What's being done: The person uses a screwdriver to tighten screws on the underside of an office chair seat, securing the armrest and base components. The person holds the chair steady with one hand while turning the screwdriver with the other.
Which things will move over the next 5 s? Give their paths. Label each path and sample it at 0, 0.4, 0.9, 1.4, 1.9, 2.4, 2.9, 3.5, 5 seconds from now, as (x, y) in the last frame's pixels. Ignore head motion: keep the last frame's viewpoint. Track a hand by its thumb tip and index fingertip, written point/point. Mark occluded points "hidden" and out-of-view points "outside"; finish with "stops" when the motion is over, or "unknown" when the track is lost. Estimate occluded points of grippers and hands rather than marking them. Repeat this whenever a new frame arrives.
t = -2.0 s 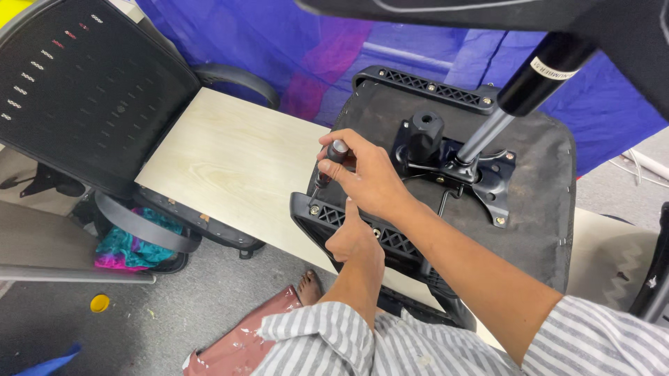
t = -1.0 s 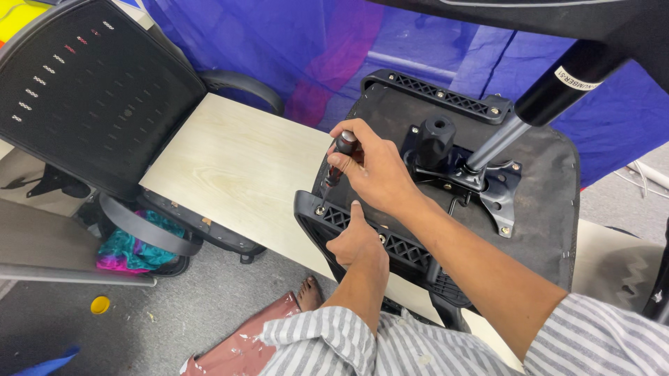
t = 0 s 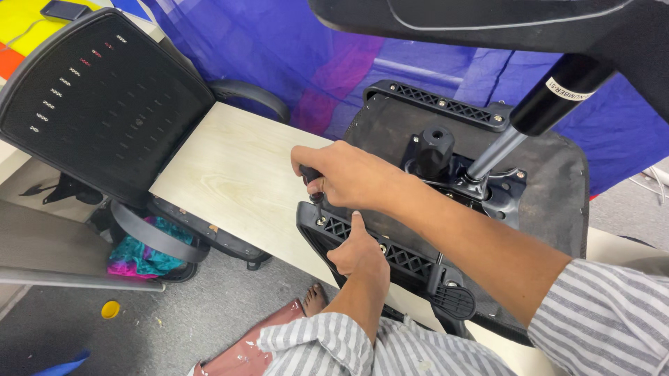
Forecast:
left hand: (357, 210)/(349, 244) (359, 208)/(350, 244) (360, 209)/(348, 247) (373, 205)/(355, 240) (360, 205)/(345, 250) (361, 206)/(347, 249) (362, 206)/(346, 250) (363, 207)/(347, 248) (370, 215)/(352, 250)
right hand: (314, 188)/(307, 175) (328, 191)/(312, 184) (277, 194)/(272, 192) (303, 198)/(307, 168) (317, 196)/(317, 164) (319, 192)/(300, 165) (296, 201)/(297, 174) (313, 187)/(310, 168) (295, 194)/(291, 175)

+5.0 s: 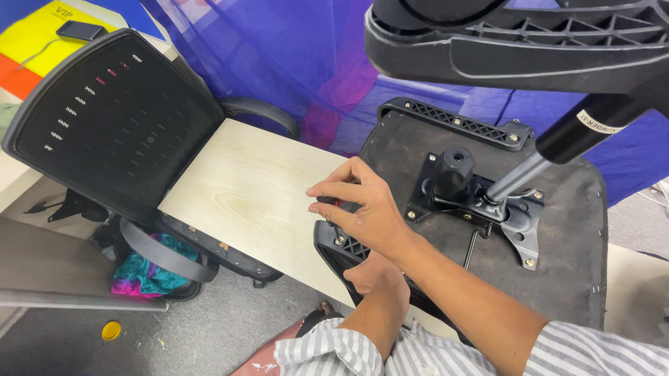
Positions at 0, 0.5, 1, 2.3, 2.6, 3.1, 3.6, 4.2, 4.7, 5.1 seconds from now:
right hand: (315, 213)/(311, 193) (321, 203)/(306, 187) (319, 205)/(301, 193) (330, 198)/(317, 184) (316, 201)/(325, 183) (318, 203)/(322, 186) (335, 200)/(320, 192) (320, 196)/(341, 172) (325, 192)/(337, 177) (329, 193)/(320, 171)

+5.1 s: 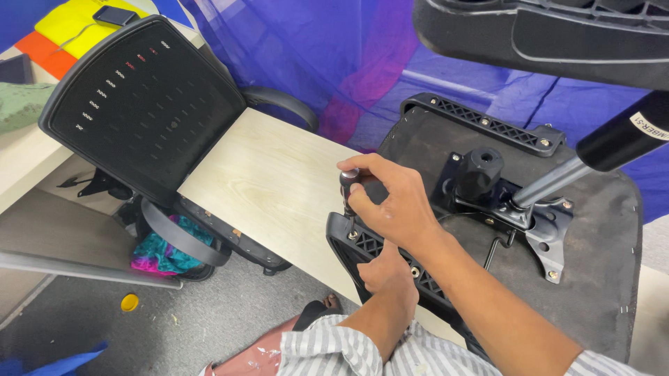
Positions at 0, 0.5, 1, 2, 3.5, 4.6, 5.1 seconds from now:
right hand: (353, 187)/(345, 163) (343, 187)/(353, 172) (362, 185)/(353, 171) (372, 179)/(363, 162) (340, 193)/(353, 172) (345, 194)/(352, 166) (337, 204)/(346, 168)

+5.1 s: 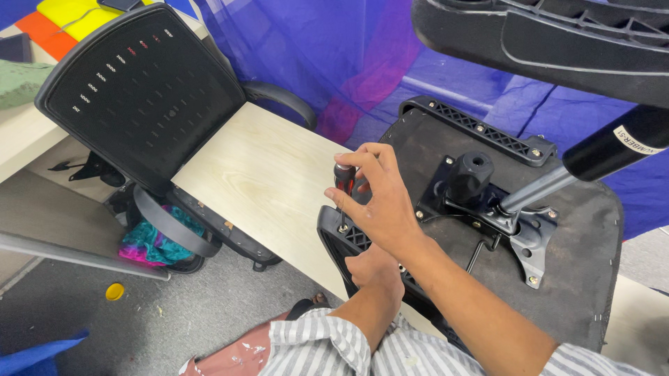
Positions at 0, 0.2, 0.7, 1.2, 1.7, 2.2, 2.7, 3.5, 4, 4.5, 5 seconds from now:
red and black screwdriver: (344, 188) (344, 190) (347, 188) (345, 186) (350, 181) (362, 169) (367, 167) (360, 160) (359, 166) stops
left hand: (383, 226)/(362, 255) (384, 228)/(364, 256) (385, 228)/(363, 255) (388, 227)/(364, 253) (385, 218)/(362, 252) (392, 205)/(364, 234) (387, 210)/(366, 236) (386, 212)/(365, 238) (384, 214)/(362, 242) (385, 214)/(366, 239) (385, 213)/(366, 238)
right hand: (329, 197)/(339, 161) (325, 188)/(340, 162) (335, 176)/(346, 163) (327, 189)/(338, 172) (341, 172)/(352, 153) (372, 159)/(362, 131) (363, 159)/(366, 131) (356, 147)/(358, 117) (370, 154)/(356, 131) (355, 154)/(362, 120) (349, 161)/(356, 134)

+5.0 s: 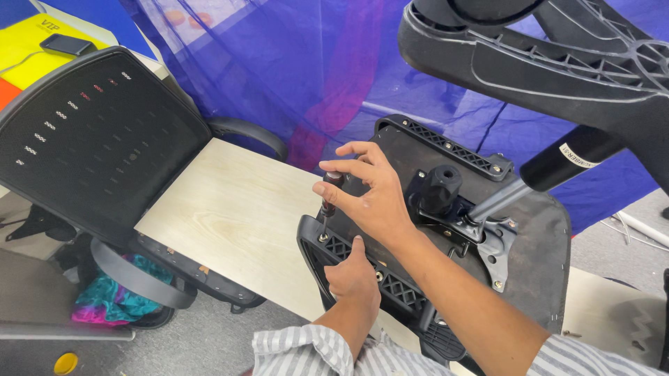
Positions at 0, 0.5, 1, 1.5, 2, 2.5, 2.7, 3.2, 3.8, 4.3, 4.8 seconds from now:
red and black screwdriver: (330, 196) (330, 195) (328, 196) (327, 194) (334, 199) (344, 200) (341, 196) (337, 183) stops
left hand: (359, 236)/(344, 263) (360, 237)/(345, 264) (358, 237)/(345, 263) (358, 228)/(335, 264) (357, 244)/(353, 251) (358, 246)/(357, 254) (354, 238)/(348, 244) (359, 235)/(343, 234) (361, 235)/(343, 238) stops
right hand: (320, 192)/(324, 166) (326, 186)/(333, 144) (337, 187)/(325, 162) (327, 190)/(323, 161) (340, 200)/(337, 173) (351, 196)/(346, 171) (350, 194)/(345, 169) (337, 170)/(342, 148) (345, 170)/(335, 148) (326, 174)/(337, 153) (344, 167)/(330, 143)

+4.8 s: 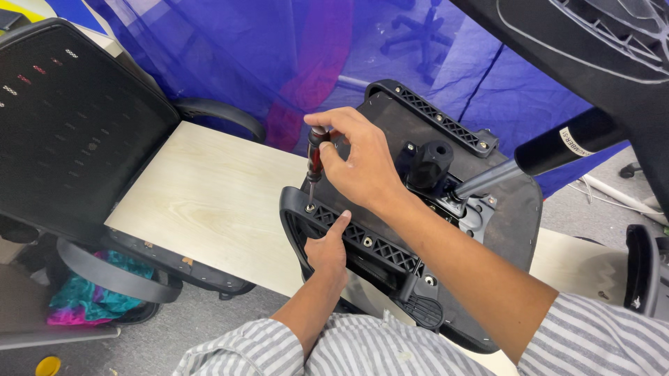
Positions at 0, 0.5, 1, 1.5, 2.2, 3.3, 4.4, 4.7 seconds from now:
red and black screwdriver: (315, 163) (312, 169) (314, 173) (314, 169) (314, 175) (316, 176) (320, 177) (325, 167)
right hand: (325, 144)/(308, 119) (297, 154)/(305, 131) (318, 157)/(305, 143) (304, 159)/(305, 136) (314, 178)/(310, 164) (309, 172)/(318, 159) (315, 160)/(322, 161) (322, 159)/(333, 152)

